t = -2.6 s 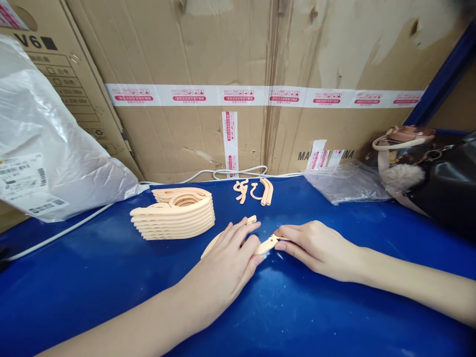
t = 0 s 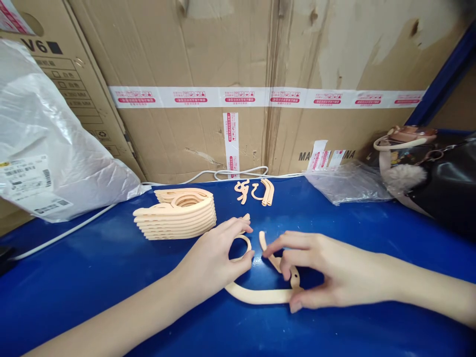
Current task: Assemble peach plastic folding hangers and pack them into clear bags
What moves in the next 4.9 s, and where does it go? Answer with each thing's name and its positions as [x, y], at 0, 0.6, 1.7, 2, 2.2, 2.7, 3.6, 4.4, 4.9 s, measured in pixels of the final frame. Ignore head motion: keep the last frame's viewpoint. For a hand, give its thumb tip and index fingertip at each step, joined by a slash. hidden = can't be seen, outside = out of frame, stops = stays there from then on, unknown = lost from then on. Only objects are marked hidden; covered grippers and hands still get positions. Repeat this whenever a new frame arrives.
peach folding hanger: [259, 282] [259, 271] [266, 245] [266, 240] [266, 240] [267, 240] [178, 190] [177, 198] [175, 200]
left hand: [249, 248]/[256, 234] [242, 236]/[253, 235] [258, 267]/[265, 226] [259, 264]/[263, 216] [266, 268]/[264, 217] [268, 276]/[263, 216] [176, 196]/[182, 173] [178, 204]/[184, 175] [163, 181]/[171, 169]
right hand: [296, 305]/[293, 292] [320, 272]/[290, 277] [284, 237]/[292, 244] [285, 232]/[288, 239] [285, 233]/[292, 240] [285, 236]/[291, 242] [279, 264]/[265, 240] stops

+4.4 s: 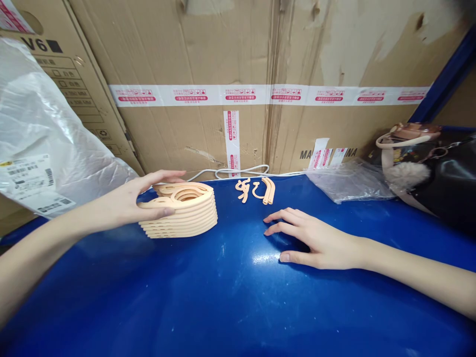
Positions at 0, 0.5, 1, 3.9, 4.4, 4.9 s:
left hand: [179, 203]/[185, 174] [165, 179]/[173, 168] [165, 186]/[168, 184] unknown
right hand: [282, 263]/[267, 239] [281, 262]/[266, 240] [281, 262]/[267, 241] [282, 263]/[267, 239] [277, 208]/[268, 202] [270, 190]/[268, 186]

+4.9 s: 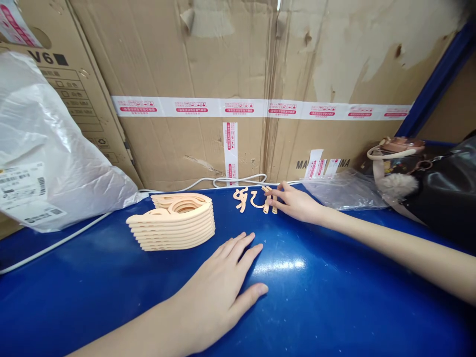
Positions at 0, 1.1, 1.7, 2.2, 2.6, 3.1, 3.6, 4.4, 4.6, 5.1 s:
long peach hanger arm: [274, 200] [279, 287] [272, 281] [276, 284] [276, 284] [277, 284] [277, 284] [271, 285] stops
long peach hanger arm: [268, 200] [275, 276] [267, 272] [269, 275] [269, 275] [270, 275] [271, 275] [266, 273] stops
peach hanger hook: [253, 200] [253, 200] [275, 241] [281, 252] stops
small peach hanger clip pieces: [240, 198] [240, 198] [240, 198] [240, 198] [234, 200] [236, 199] [244, 199] [248, 230] stops
left hand: [265, 290]/[264, 248] [259, 286]/[260, 280] [260, 286]/[260, 282] [262, 291]/[261, 283] [261, 291]/[261, 282] [261, 292]/[261, 283] [263, 290]/[262, 281] [240, 254]/[251, 242] [240, 256]/[251, 243] [241, 254]/[249, 235]
right hand: [268, 200]/[266, 196] [266, 224]/[261, 220] [284, 257]/[295, 260] [242, 190]/[231, 188] [231, 198]/[228, 193] [237, 193]/[233, 191] [251, 192]/[244, 192] [254, 232]/[251, 226] [257, 231]/[255, 224] [288, 235]/[280, 236]

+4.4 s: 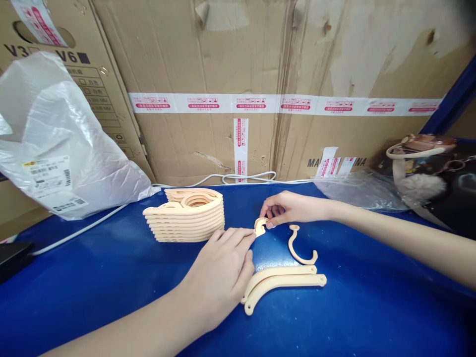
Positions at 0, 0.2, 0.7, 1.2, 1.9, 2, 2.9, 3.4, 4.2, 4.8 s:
long peach hanger arm: [283, 282] [283, 282] [283, 282] [283, 282] [290, 280] [292, 278] [270, 278] [223, 263] [240, 247] [242, 250]
peach hanger hook: [293, 250] [293, 250] [293, 248] [301, 234] [284, 216] [284, 216] [284, 216] [281, 217] [282, 214] [279, 213]
left hand: [252, 249]/[262, 239] [252, 251]/[262, 240] [252, 249]/[260, 232] [264, 255]/[274, 256] [260, 287]/[268, 288] [261, 282]/[267, 284] [267, 237]/[268, 251] [256, 273]/[246, 278] [262, 243]/[256, 254] [263, 251]/[263, 258]
right hand: [265, 229]/[262, 222] [268, 227]/[265, 221] [299, 233]/[291, 234] [298, 223]/[295, 223] [277, 231]/[279, 238] [278, 232]/[280, 239] [278, 233]/[279, 239] [275, 234]/[276, 240] [275, 223]/[279, 218] [276, 224]/[266, 202]

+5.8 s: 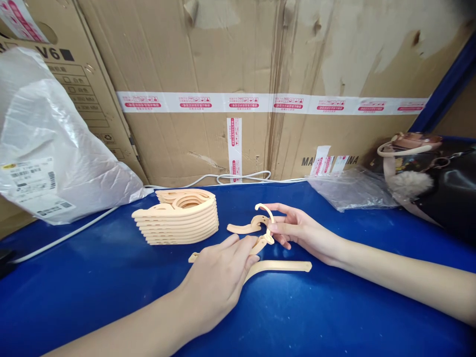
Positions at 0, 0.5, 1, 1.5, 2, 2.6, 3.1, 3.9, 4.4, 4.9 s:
long peach hanger arm: [232, 254] [230, 243] [232, 250] [232, 249] [235, 251] [234, 250] [235, 251] [232, 250] [233, 250] [233, 254]
peach hanger hook: [271, 218] [268, 236] [278, 210] [275, 213] [270, 235] [275, 213] [276, 214] [270, 243] [277, 212] [274, 218]
left hand: [255, 252]/[260, 246] [250, 244]/[255, 236] [251, 247]/[259, 239] [253, 248]/[263, 229] [257, 255]/[267, 241] [253, 252]/[262, 241] [253, 250]/[261, 245] [258, 256]/[265, 242] [251, 250]/[260, 237] [256, 257]/[264, 243]
right hand: [267, 227]/[257, 207] [262, 245]/[252, 219] [271, 220]/[272, 204] [271, 223]/[265, 195] [264, 249]/[252, 216] [270, 222]/[262, 201] [271, 225]/[262, 203] [266, 251]/[252, 220] [272, 223]/[265, 201] [271, 229]/[261, 203]

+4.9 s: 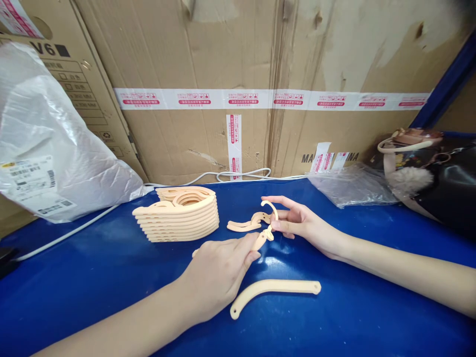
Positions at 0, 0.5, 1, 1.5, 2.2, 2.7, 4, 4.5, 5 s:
long peach hanger arm: [234, 250] [231, 250] [231, 249] [230, 249] [214, 267] [221, 276] [225, 283] [210, 275] [215, 274]
long peach hanger arm: [273, 286] [273, 286] [273, 286] [273, 286] [273, 286] [271, 255] [282, 254] [286, 250] [269, 232]
peach hanger hook: [274, 214] [277, 212] [277, 215] [277, 217] [269, 222] [247, 215] [253, 217] [259, 225] [258, 227]
left hand: [256, 253]/[264, 239] [256, 251]/[261, 241] [255, 254]/[264, 235] [254, 253]/[262, 243] [261, 249]/[254, 257] [255, 233]/[258, 241] [254, 236]/[265, 240] [258, 256]/[251, 274] [268, 279]/[260, 276]
right hand: [271, 225]/[261, 199] [272, 222]/[261, 197] [272, 223]/[260, 198] [272, 228]/[260, 203] [266, 274]/[263, 247] [277, 253]/[269, 265] [268, 254]/[287, 265] [267, 259]/[285, 259] [270, 249]/[267, 247]

